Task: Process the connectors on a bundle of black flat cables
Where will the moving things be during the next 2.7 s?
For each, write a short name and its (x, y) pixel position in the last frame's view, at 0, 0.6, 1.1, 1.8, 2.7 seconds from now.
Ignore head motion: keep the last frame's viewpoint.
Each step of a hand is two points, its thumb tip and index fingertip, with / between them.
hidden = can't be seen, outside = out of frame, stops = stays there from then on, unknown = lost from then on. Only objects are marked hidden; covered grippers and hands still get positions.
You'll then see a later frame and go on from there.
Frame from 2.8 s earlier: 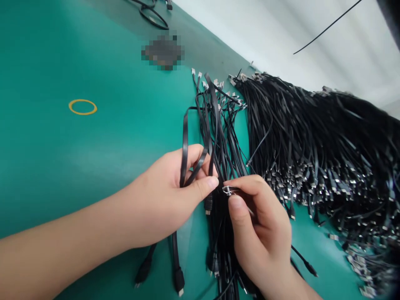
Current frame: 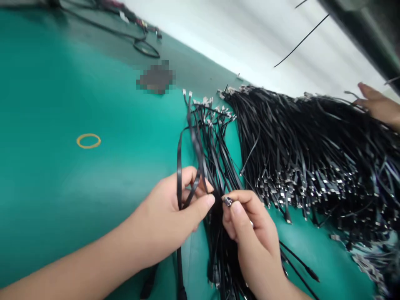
silver nail clipper: (230, 203) (247, 254) (208, 268) (205, 266) (255, 216)
few looped black flat cables: (184, 200) (181, 198) (181, 199) (183, 199) (208, 238)
left hand: (215, 195)/(209, 197) (216, 189)/(201, 208) (219, 191)/(196, 203) (212, 193)/(185, 202) (239, 254)/(217, 245)
right hand: (235, 202)/(225, 204) (261, 270)/(234, 267) (219, 285)/(197, 261) (211, 269)/(201, 272) (247, 214)/(240, 217)

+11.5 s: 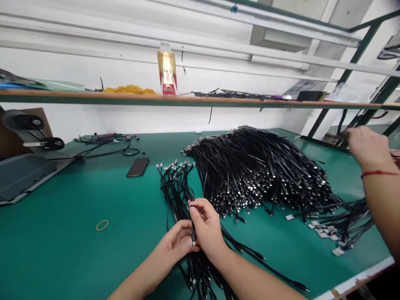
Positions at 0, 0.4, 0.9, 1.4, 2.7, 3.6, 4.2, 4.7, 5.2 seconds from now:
silver nail clipper: (190, 205) (184, 213) (189, 207) (189, 205) (192, 203) (190, 211) (197, 216) stops
single black flat cable: (193, 227) (184, 225) (150, 219) (154, 215) (151, 214) (132, 219) (136, 219) (142, 219) (145, 218)
left hand: (194, 235)/(199, 230) (194, 234)/(191, 239) (190, 230)/(189, 228) (191, 235)/(190, 229) (189, 235)/(185, 232) (165, 213)/(175, 227) (179, 221)/(182, 224) (185, 235)/(185, 239) (189, 242)/(186, 246)
right hand: (192, 206)/(190, 204) (185, 215)/(182, 211) (188, 206)/(187, 206) (191, 204)/(189, 204) (194, 202)/(192, 203) (190, 210)/(190, 213) (199, 202)/(191, 218) stops

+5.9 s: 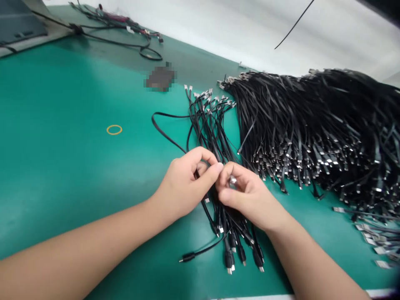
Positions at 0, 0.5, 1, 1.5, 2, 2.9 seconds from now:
silver nail clipper: (233, 180) (240, 183) (245, 177) (254, 161) (231, 162) (224, 168)
single black flat cable: (161, 133) (187, 117) (167, 131) (194, 113) (211, 104) (211, 102)
left hand: (220, 167)/(215, 171) (204, 162)/(204, 158) (219, 170)/(222, 175) (219, 170)/(221, 178) (219, 169)/(215, 180) (219, 170)/(214, 181)
right hand: (217, 194)/(222, 189) (218, 179)/(220, 183) (230, 169)/(227, 173) (241, 163)/(236, 153) (234, 169)/(227, 154) (230, 170)/(221, 161)

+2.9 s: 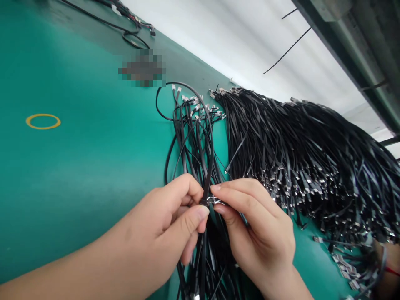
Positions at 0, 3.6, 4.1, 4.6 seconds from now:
silver nail clipper: (214, 202) hidden outside outside
small bundle of black flat cables: (199, 171) (199, 171) (199, 171) (195, 180)
single black flat cable: (203, 108) (112, 147) stops
right hand: (221, 204)/(212, 192) (305, 276)/(307, 268) (270, 227)/(274, 219) (226, 279)/(227, 258)

